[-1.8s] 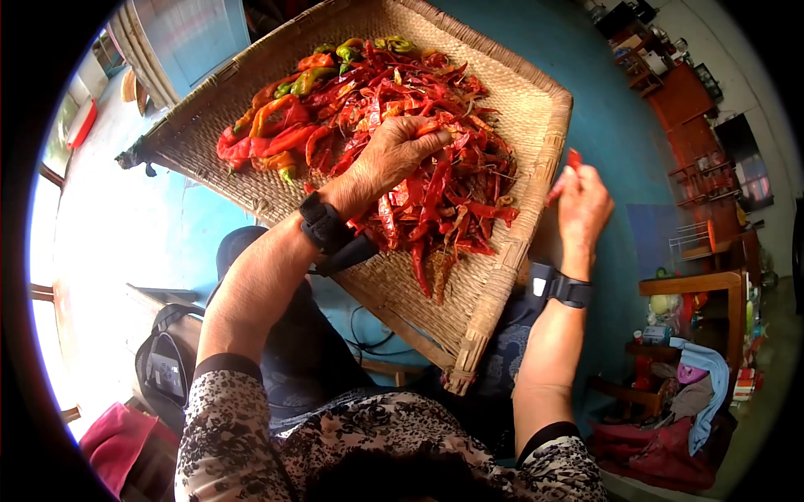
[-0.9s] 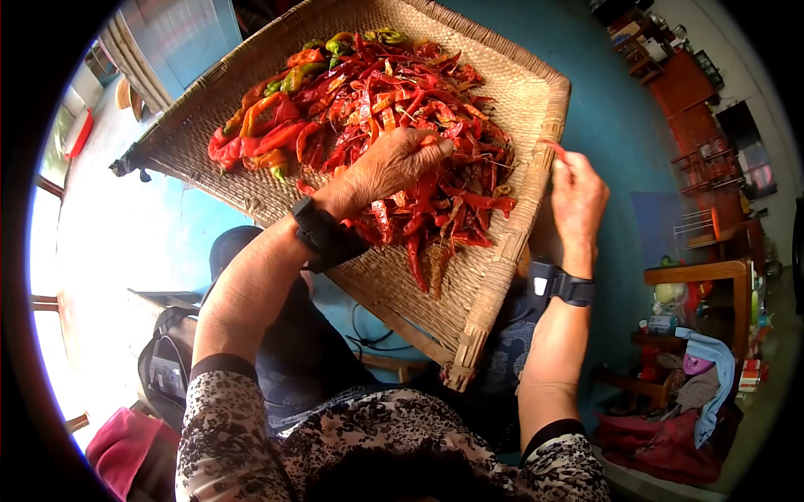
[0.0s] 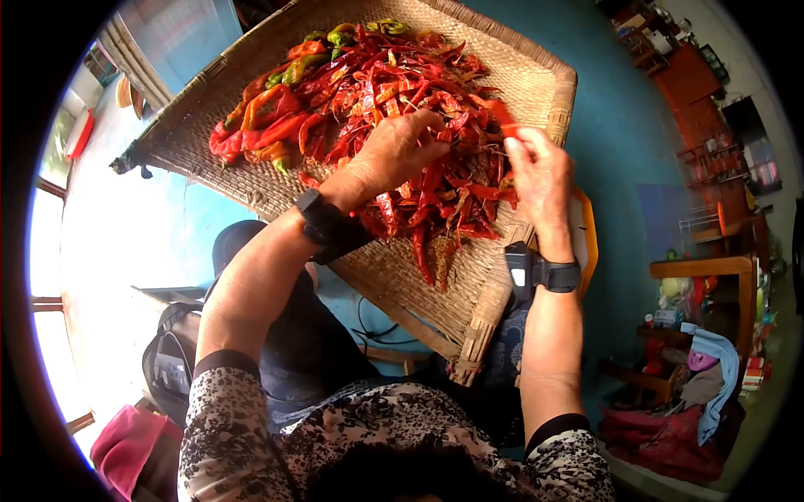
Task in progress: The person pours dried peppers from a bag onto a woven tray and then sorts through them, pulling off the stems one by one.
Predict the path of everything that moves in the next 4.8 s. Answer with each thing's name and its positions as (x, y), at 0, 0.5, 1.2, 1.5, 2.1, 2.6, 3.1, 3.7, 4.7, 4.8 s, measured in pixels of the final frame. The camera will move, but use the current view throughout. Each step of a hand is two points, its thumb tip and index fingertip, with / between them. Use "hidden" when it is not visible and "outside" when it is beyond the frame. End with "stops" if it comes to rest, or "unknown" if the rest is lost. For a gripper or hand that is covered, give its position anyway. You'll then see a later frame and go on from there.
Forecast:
dried red pepper: hidden (449, 143) (605, 161) hidden hidden hidden hidden hidden hidden hidden
dried red pepper: hidden hidden hidden hidden (467, 136) (461, 154) (466, 155) (587, 152) hidden hidden
thin dried red pepper: hidden hidden hidden hidden hidden hidden hidden hidden (585, 143) (609, 170)
left hand: (445, 146)/(439, 130) (442, 144)/(443, 132) (368, 183)/(359, 140) (378, 171)/(376, 142) (445, 159)/(454, 142) (445, 166)/(462, 134) (454, 170)/(467, 135) (428, 162)/(437, 139) (445, 166)/(447, 147) (448, 167)/(449, 148)
right hand: (511, 134)/(513, 129) (593, 157)/(605, 149) (596, 163)/(598, 167) (588, 175)/(595, 165) (492, 133)/(496, 129) (503, 145)/(504, 139) (483, 139)/(478, 149) (619, 148)/(615, 146) (607, 141)/(607, 136) (622, 166)/(631, 164)

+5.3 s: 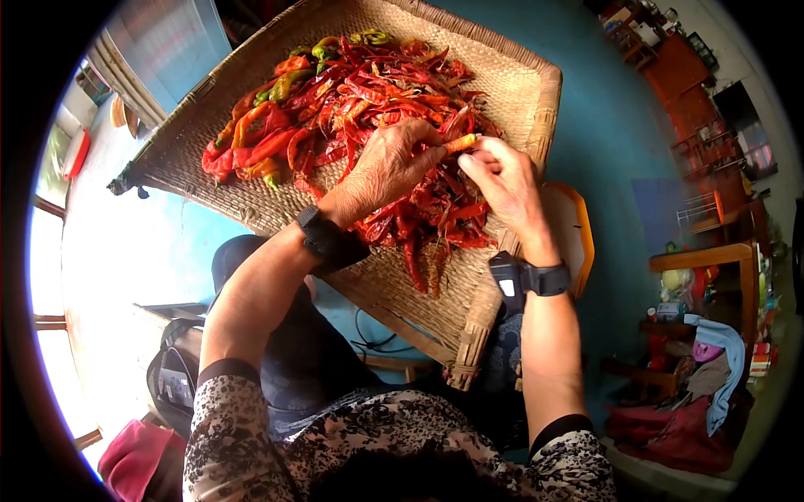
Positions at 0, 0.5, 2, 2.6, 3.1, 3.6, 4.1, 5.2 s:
dried orange pepper: (460, 143) (518, 153) hidden hidden hidden hidden hidden hidden
large dried red pepper: hidden hidden (451, 164) (458, 131) (442, 126) (461, 125) (492, 152) hidden
left hand: (441, 150)/(434, 143) (430, 136)/(429, 136) (414, 162)/(417, 153) (430, 159)/(432, 150) (420, 154)/(418, 145) (441, 153)/(438, 148) (461, 177)/(458, 169) (430, 121)/(420, 106)
right hand: (464, 153)/(469, 150) (530, 141)/(524, 133) (477, 198)/(475, 182) (427, 178)/(437, 176) (443, 188)/(451, 174) (568, 149)/(579, 128) (472, 158)/(471, 166) (514, 179)/(519, 161)

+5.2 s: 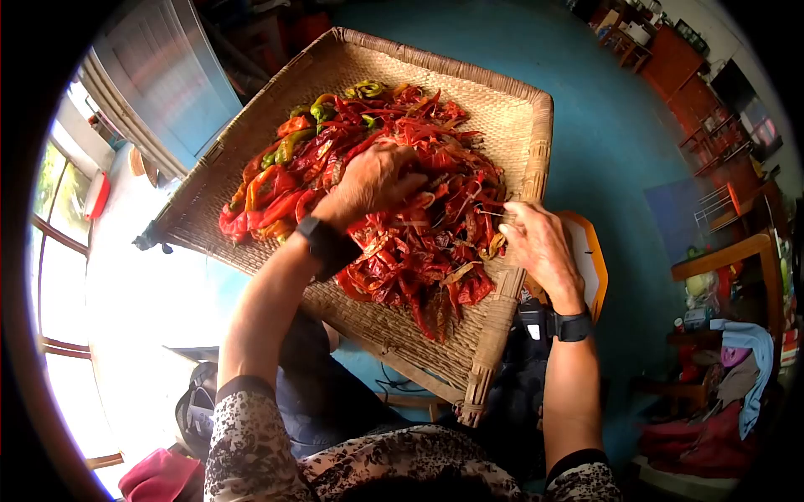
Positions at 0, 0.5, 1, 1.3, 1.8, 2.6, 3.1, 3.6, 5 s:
dried red pepper: hidden hidden (538, 193) (570, 248) hidden hidden hidden hidden hidden
left hand: (421, 175)/(411, 161) (422, 255)/(421, 229) (381, 196)/(394, 172) (391, 185)/(382, 138) (421, 192)/(417, 153) (435, 250)/(442, 222) (414, 228)/(423, 203) (422, 198)/(421, 186) (432, 216)/(432, 204)
right hand: (506, 223)/(510, 204) (449, 227)/(438, 214) (553, 174)/(553, 168) (579, 214)/(584, 212) (434, 222)/(436, 221) (466, 217)/(466, 207) (552, 165)/(551, 177) (494, 217)/(493, 197) (435, 212)/(434, 186)

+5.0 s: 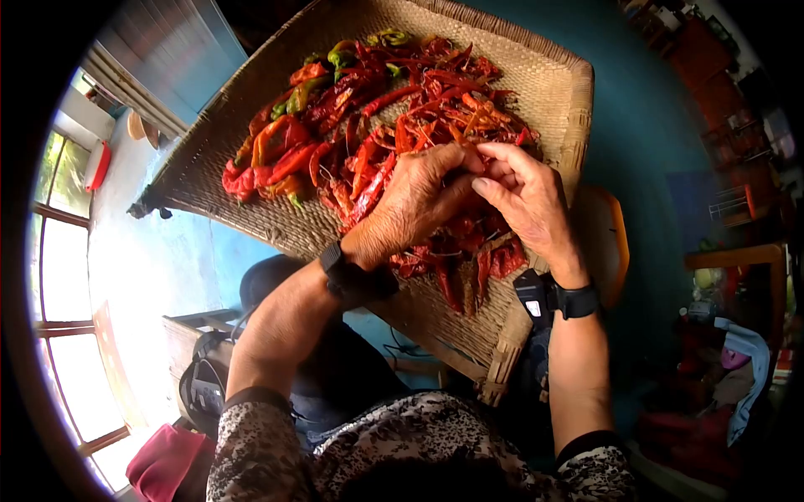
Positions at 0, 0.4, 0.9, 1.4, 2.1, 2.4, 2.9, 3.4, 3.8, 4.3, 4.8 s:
dried red pepper: (484, 163) (514, 185) hidden hidden hidden hidden hidden hidden hidden hidden hidden
dried orange-red pepper: hidden hidden (497, 148) (611, 160) hidden hidden hidden hidden hidden hidden hidden
dried red pepper: hidden hidden hidden hidden (475, 165) (621, 151) hidden hidden hidden hidden hidden
dried red pepper: hidden hidden hidden hidden hidden hidden (404, 114) (582, 168) hidden hidden hidden
dried red pepper: hidden hidden hidden hidden hidden hidden hidden hidden (427, 163) (458, 161) hidden
left hand: (474, 179)/(474, 165) (438, 146)/(450, 137) (461, 155)/(461, 153) (463, 189)/(470, 166) (472, 173)/(475, 155) (367, 154)/(364, 125) (398, 125)/(380, 120) (388, 140)/(393, 126) (406, 174)/(407, 159) (442, 178)/(439, 167) (431, 214)/(425, 201)
right hand: (477, 176)/(478, 145) (542, 166)/(539, 147) (583, 177)/(588, 161) (592, 145)/(591, 144) (480, 173)/(476, 163) (609, 151)/(606, 150) (527, 166)/(527, 151) (590, 143)/(585, 141) (584, 190)/(593, 172) (450, 172)/(452, 166) (610, 189)/(620, 183)

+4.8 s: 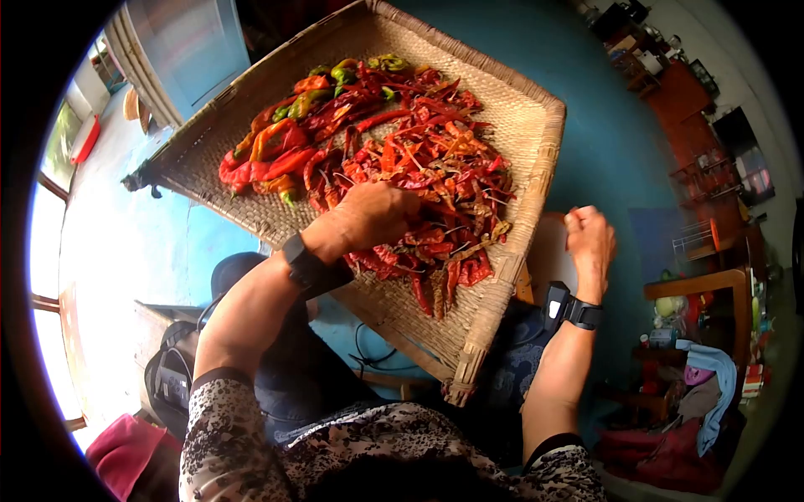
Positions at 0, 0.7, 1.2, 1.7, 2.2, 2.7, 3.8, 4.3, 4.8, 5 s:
dried orange pepper: hidden hidden hidden hidden (417, 133) (527, 170) hidden hidden hidden hidden
dried red pepper: hidden hidden hidden hidden hidden hidden hidden (465, 191) (570, 175) (577, 210)
left hand: (412, 222)/(407, 210) (440, 205)/(466, 180) (435, 199)/(442, 185) (439, 165)/(441, 167) (431, 137)/(435, 132) (412, 132)/(418, 133) (432, 167)/(437, 154) (456, 181)/(456, 175) (423, 213)/(426, 194) (418, 210)/(418, 194)
right hand: (571, 212)/(581, 208) (536, 187)/(535, 188) (495, 199)/(499, 184) (465, 177)/(469, 180) (542, 188)/(553, 172) (535, 172)/(536, 165) (582, 199)/(585, 198) (474, 196)/(476, 187) (561, 185)/(564, 196) (583, 214)/(593, 214)

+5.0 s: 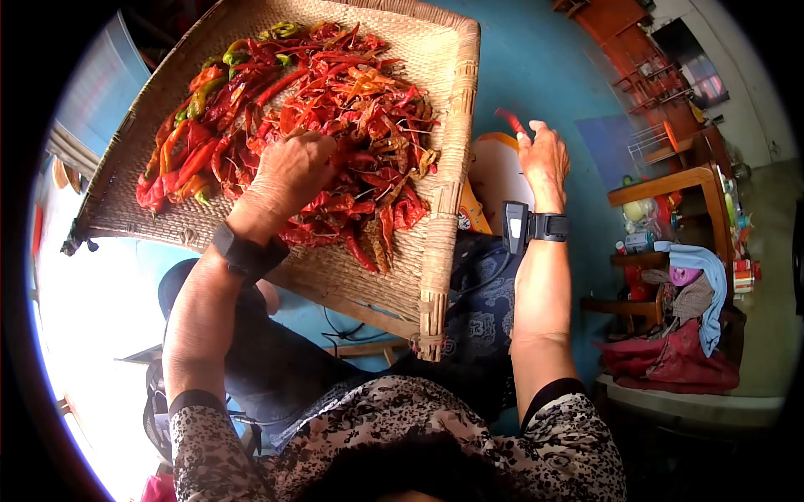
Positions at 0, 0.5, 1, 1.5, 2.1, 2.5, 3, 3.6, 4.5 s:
dried red pepper: hidden (348, 113) (525, 125) hidden hidden hidden hidden hidden hidden
left hand: (330, 164)/(326, 147) (378, 140)/(368, 127) (324, 128)/(325, 101) (455, 244)/(456, 187) (451, 210)/(447, 186) (463, 254)/(440, 202) (466, 248)/(432, 195) (367, 125)/(374, 108) (301, 141)/(298, 123)
right hand: (519, 124)/(531, 123) (354, 113)/(353, 105) (541, 88)/(534, 89) (483, 46)/(474, 43) (348, 92)/(343, 86) (460, 16)/(433, 20) (409, 26)/(393, 40) (389, 80)/(388, 80) (516, 101)/(523, 95)

